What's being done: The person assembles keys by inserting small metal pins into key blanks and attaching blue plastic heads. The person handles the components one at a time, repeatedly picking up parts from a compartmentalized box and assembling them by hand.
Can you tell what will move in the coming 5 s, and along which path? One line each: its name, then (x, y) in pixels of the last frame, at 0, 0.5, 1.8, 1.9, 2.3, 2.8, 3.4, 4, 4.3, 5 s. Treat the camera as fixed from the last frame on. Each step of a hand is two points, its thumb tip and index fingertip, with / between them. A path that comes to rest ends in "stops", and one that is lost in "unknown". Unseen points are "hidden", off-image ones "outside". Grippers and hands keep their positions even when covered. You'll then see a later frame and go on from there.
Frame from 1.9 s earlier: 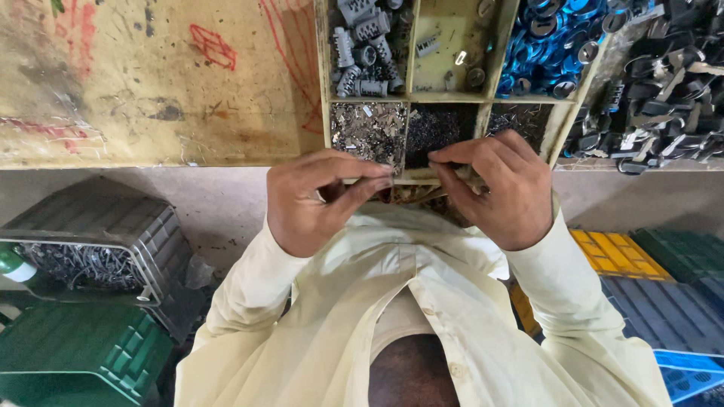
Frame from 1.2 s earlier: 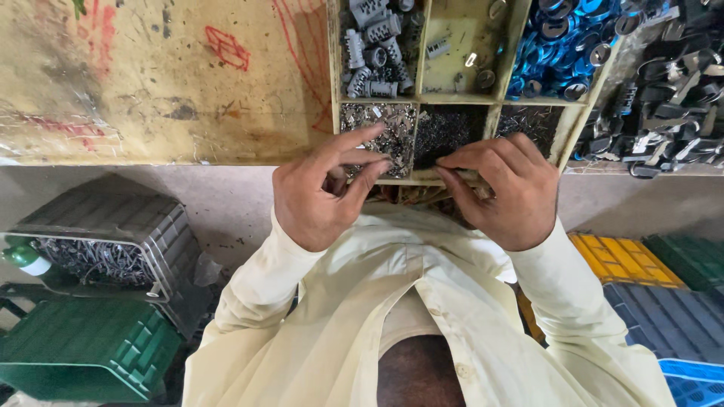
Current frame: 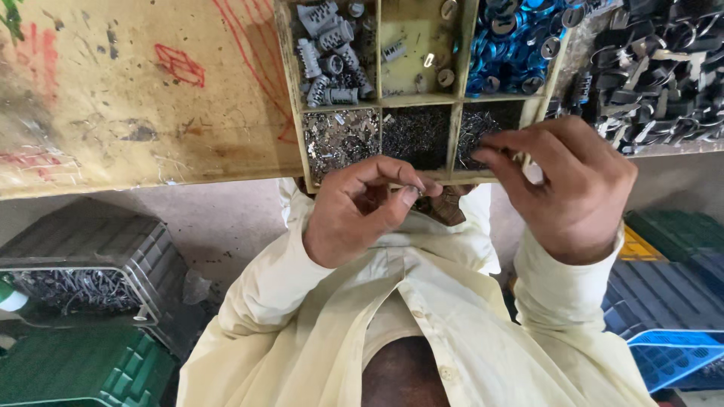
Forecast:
grey lock cylinder: hidden hidden hidden hidden (396, 173) (411, 184) (444, 220) (456, 196) (450, 186) (437, 206)
blue metal cap: hidden hidden hidden hidden hidden hidden hidden (469, 180) (464, 177) (454, 211)
tiny metal lock plate: (417, 191) (459, 190) (340, 198) (323, 185) (367, 184) (403, 184) hidden hidden hidden hidden
left hand: (413, 194)/(420, 184) (446, 196)/(453, 191) (332, 205)/(340, 197) (317, 191)/(321, 181) (357, 197)/(352, 181) (406, 200)/(385, 182) (428, 235)/(445, 203) (440, 216)/(455, 176) (440, 204)/(449, 172) (444, 224)/(452, 194)
right hand: (478, 147)/(496, 136) (517, 173)/(527, 168) (364, 223)/(345, 195) (342, 97)/(349, 69) (410, 180)/(398, 151) (436, 191)/(421, 175) (437, 223)/(446, 230) (483, 180)/(494, 166) (476, 188)/(488, 170) (569, 142)/(591, 137)

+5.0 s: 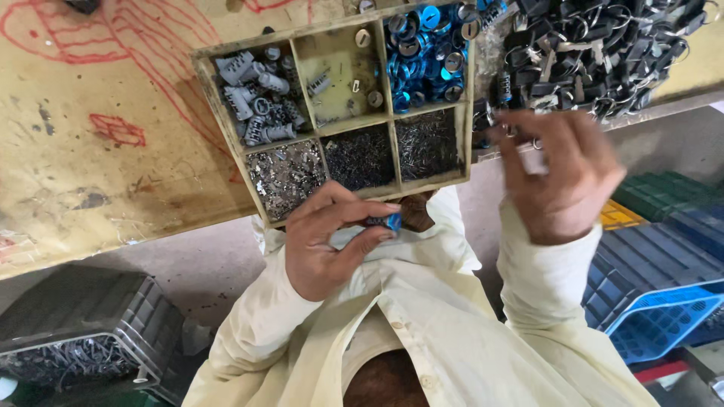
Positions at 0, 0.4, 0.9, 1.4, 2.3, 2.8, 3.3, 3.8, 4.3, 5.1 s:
black-headed key bunch with attached lock cylinder: (506, 96) (506, 95) (435, 193) (366, 203) hidden hidden hidden hidden hidden hidden
tiny metal lock plate: hidden hidden hidden hidden (292, 220) (313, 198) (311, 210) (353, 216) (354, 215) (372, 208)
left hand: (387, 236)/(386, 208) (385, 222)/(386, 197) (383, 227)/(395, 205) (346, 223)/(361, 207) (289, 229)/(275, 217) (306, 209)/(301, 195) (303, 213)/(304, 200) (342, 226)/(348, 203) (349, 230)/(345, 213) (364, 218)/(368, 208)
right hand: (486, 139)/(500, 131) (527, 125)/(532, 104) (468, 199)/(482, 173) (374, 224)/(390, 212) (354, 199)/(352, 190) (360, 200)/(355, 191) (367, 204)/(360, 195) (376, 219)/(371, 211) (371, 219)/(377, 210) (429, 171)/(436, 162)

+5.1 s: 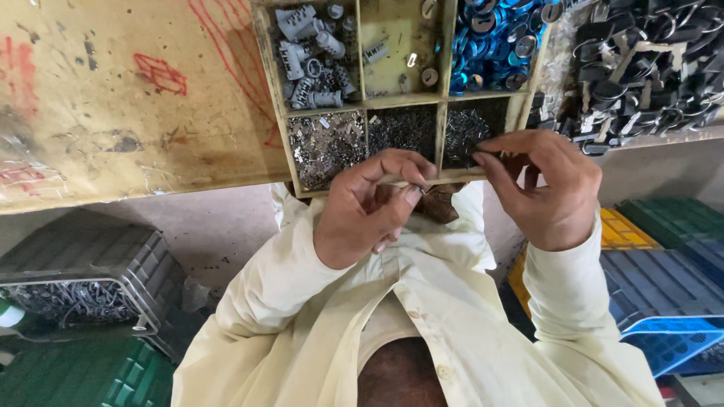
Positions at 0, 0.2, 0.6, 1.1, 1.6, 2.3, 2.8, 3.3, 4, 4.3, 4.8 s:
grey lock cylinder: hidden hidden hidden hidden hidden (308, 117) (404, 196) (383, 190) (403, 217) (403, 190) (421, 198)
blue metal cap: hidden hidden hidden hidden hidden hidden hidden hidden hidden (509, 69) (434, 184)
tiny metal lock plate: (421, 188) (444, 185) (433, 176) (410, 185) (355, 193) (317, 178) (389, 197) (380, 190) hidden hidden hidden
left hand: (411, 196)/(417, 186) (433, 191)/(445, 183) (417, 178)/(434, 175) (402, 194)/(405, 187) (355, 209)/(356, 190) (314, 186)/(308, 169) (387, 211)/(371, 198) (380, 206)/(359, 191) (397, 225)/(415, 179) (402, 219)/(409, 192) (415, 212)/(429, 178)
right hand: (483, 158)/(494, 149) (470, 192)/(481, 184) (442, 182)/(458, 177) (415, 193)/(431, 186) (390, 193)/(365, 189) (337, 143)/(337, 115) (421, 195)/(412, 181) (417, 194)/(390, 175) (398, 220)/(418, 221) (523, 80)/(533, 72) (445, 192)/(453, 176)

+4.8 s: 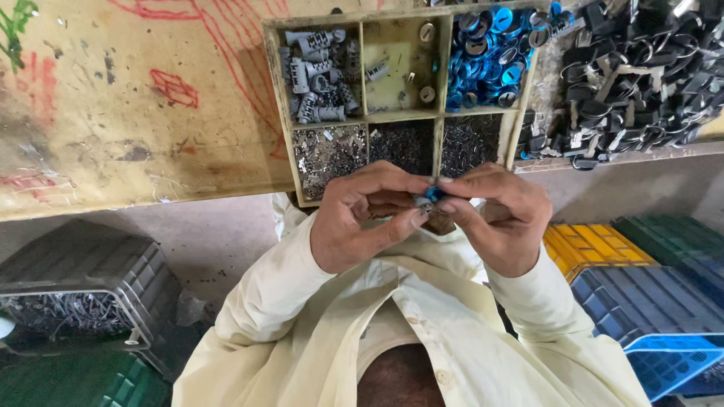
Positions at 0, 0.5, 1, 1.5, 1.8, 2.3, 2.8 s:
grey lock cylinder: (422, 203) (402, 243) (410, 215) (388, 213) (460, 190) (543, 97) (543, 97)
blue metal cap: (433, 193) (414, 245) (429, 216) (406, 212) (450, 179) (541, 111) (541, 111)
black-headed key bunch: hidden hidden (564, 120) (433, 211) (508, 210) (544, 123) (544, 123)
left hand: (416, 218)/(429, 186) (405, 261)/(410, 232) (421, 234)/(431, 204) (398, 230)/(404, 205) (375, 227)/(364, 191) (335, 192)/(327, 178) (335, 225)/(341, 214)
right hand: (444, 201)/(452, 185) (428, 243)/(437, 232) (535, 142)/(557, 131) (451, 218)/(442, 215) (487, 203)/(499, 187) (406, 179)/(405, 165) (403, 189)/(409, 179)

